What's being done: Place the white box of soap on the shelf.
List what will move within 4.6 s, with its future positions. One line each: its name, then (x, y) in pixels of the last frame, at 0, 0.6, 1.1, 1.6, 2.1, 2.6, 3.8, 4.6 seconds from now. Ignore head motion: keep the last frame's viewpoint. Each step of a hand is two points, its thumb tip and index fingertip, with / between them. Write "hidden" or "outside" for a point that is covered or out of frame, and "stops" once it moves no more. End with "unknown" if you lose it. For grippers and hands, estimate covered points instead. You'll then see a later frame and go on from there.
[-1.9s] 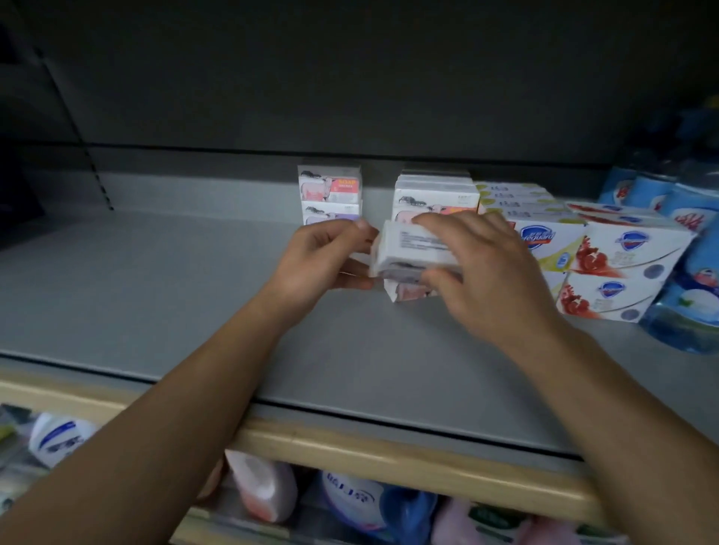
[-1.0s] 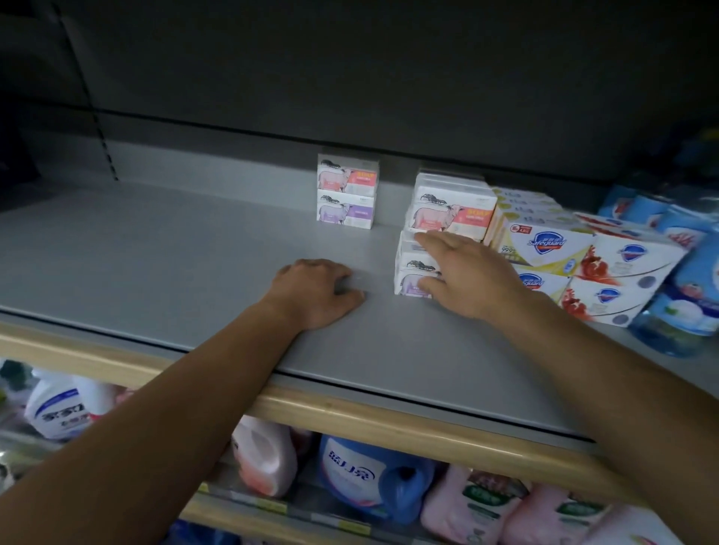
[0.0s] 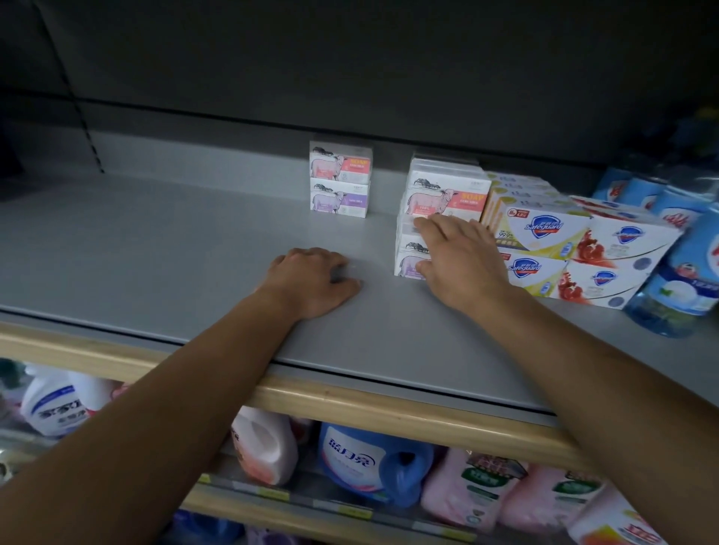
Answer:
white and pink soap box: (340, 164) (340, 164) (353, 162) (351, 166) (354, 210) (381, 243) (382, 219) (387, 207)
left hand: (358, 279)/(345, 259) (351, 239)/(340, 222) (363, 167)/(344, 151) (357, 174)/(345, 149) (351, 197)/(348, 175) (372, 218)/(375, 226) (347, 187)/(370, 207) (369, 208)/(357, 181)
right hand: (418, 260)/(421, 215) (413, 246)/(419, 224) (414, 244)/(419, 227) (414, 244)/(419, 229) (410, 245)/(416, 221) (388, 258)/(386, 178) (404, 249)/(401, 184) (424, 229)/(416, 187)

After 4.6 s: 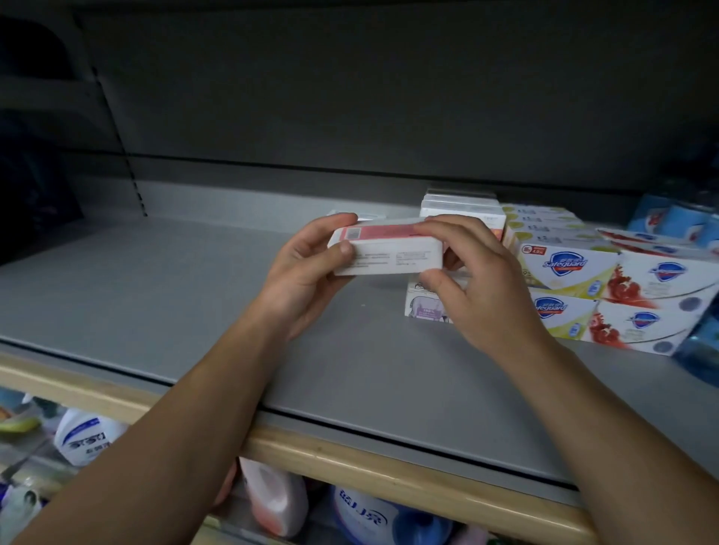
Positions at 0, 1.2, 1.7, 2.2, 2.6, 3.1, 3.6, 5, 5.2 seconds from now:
white and pink soap box: (388, 248) (447, 242) (434, 248) stops
white and purple soap box: (360, 231) (360, 231) (360, 231) (363, 232) (364, 236) (366, 249) (360, 274) (390, 244) (397, 245)
left hand: (366, 251)/(358, 223) (380, 311)/(370, 290) (378, 306)/(366, 287) (363, 232)/(355, 214) (358, 239)/(356, 216) (355, 228)/(356, 227) (348, 244)/(369, 271) (353, 246)/(362, 222) (370, 250)/(369, 212)
right hand: (428, 270)/(417, 227) (449, 228)/(456, 202) (422, 258)/(450, 212) (428, 249)/(450, 211) (430, 249)/(450, 213) (422, 253)/(444, 212) (380, 279)/(374, 214) (404, 249)/(412, 197) (404, 258)/(408, 208)

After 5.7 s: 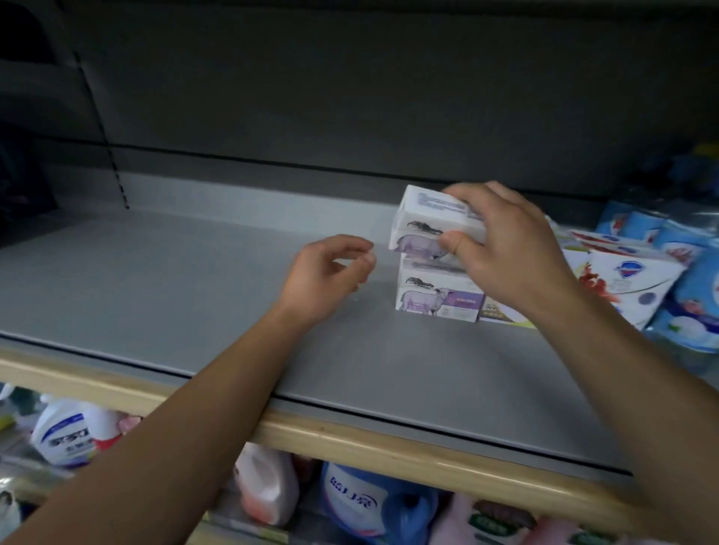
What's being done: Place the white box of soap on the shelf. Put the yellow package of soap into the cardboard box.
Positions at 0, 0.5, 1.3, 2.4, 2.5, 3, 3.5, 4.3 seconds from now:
white and purple soap box: (438, 228) (440, 250) (447, 253) stops
left hand: (371, 257)/(372, 249) (372, 336)/(360, 306) (370, 334)/(362, 314) outside outside outside outside outside
right hand: (443, 235)/(444, 193) (449, 241)/(450, 210) (466, 274)/(480, 233) outside outside outside outside unknown

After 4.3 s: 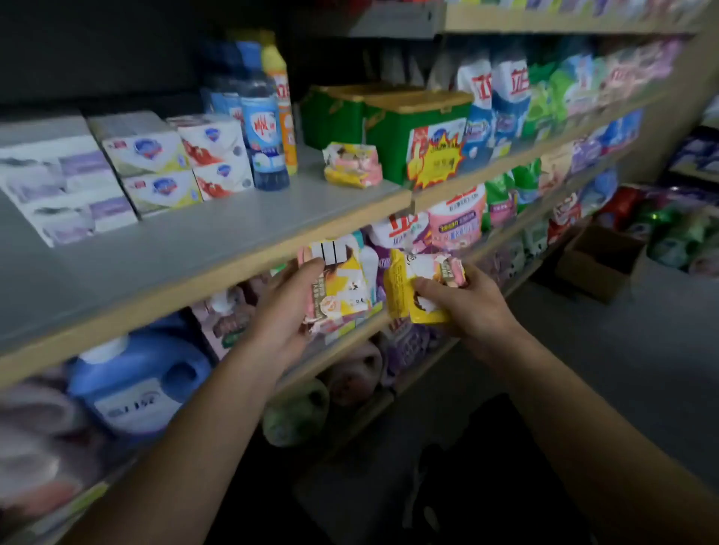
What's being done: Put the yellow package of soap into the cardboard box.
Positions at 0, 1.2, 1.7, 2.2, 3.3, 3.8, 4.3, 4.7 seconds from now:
yellow and white soap packet: (335, 283) (415, 334) (616, 256) (711, 241) outside outside outside outside
yellow soap packet with torn pink edge: (425, 285) (499, 378) outside outside outside outside outside outside
left hand: (324, 263)/(337, 256) (410, 335)/(416, 331) (608, 260)/(607, 261) (707, 241)/(699, 247) outside outside outside outside/(713, 173)
right hand: (412, 284)/(423, 271) (502, 355)/(498, 357) outside outside outside outside outside outside

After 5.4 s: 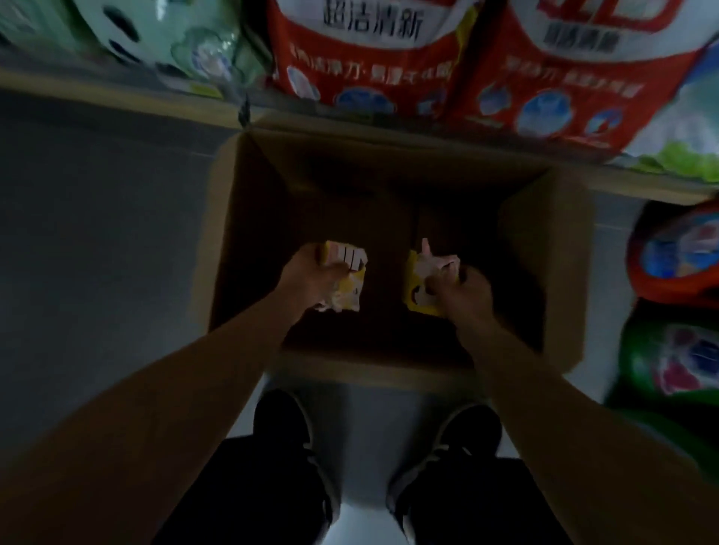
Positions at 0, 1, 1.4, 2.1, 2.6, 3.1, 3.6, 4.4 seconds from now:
yellow soap packet with torn pink edge: (431, 282) (423, 270) stops

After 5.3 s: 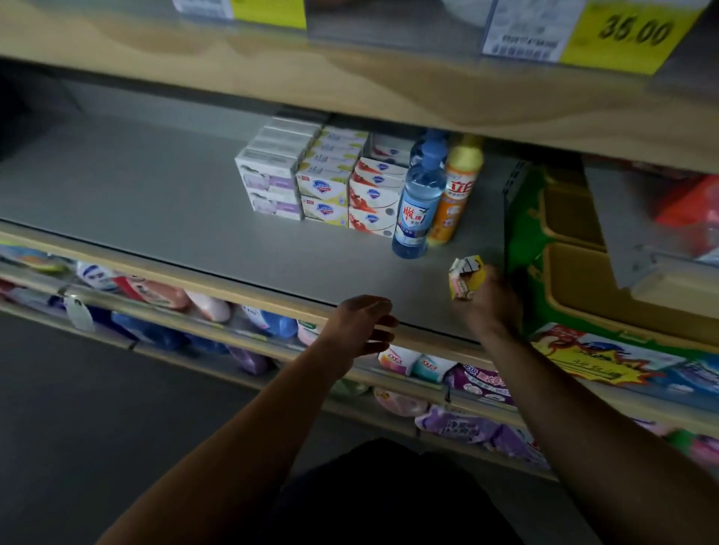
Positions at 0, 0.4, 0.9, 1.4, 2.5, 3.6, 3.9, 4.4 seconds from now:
yellow and pink soap packet: (469, 278) (407, 292) (359, 295) (351, 315) outside outside outside outside
yellow and pink soap packet: (475, 295) (475, 295) (462, 293) (447, 298) outside hidden hidden hidden
left hand: (388, 303)/(394, 305) (407, 276)/(418, 296) (367, 293)/(366, 295) (359, 306)/(358, 308) outside outside outside outside
right hand: (450, 302)/(486, 272) (393, 300)/(414, 282) (451, 295)/(480, 276) (431, 297)/(465, 287) outside unknown

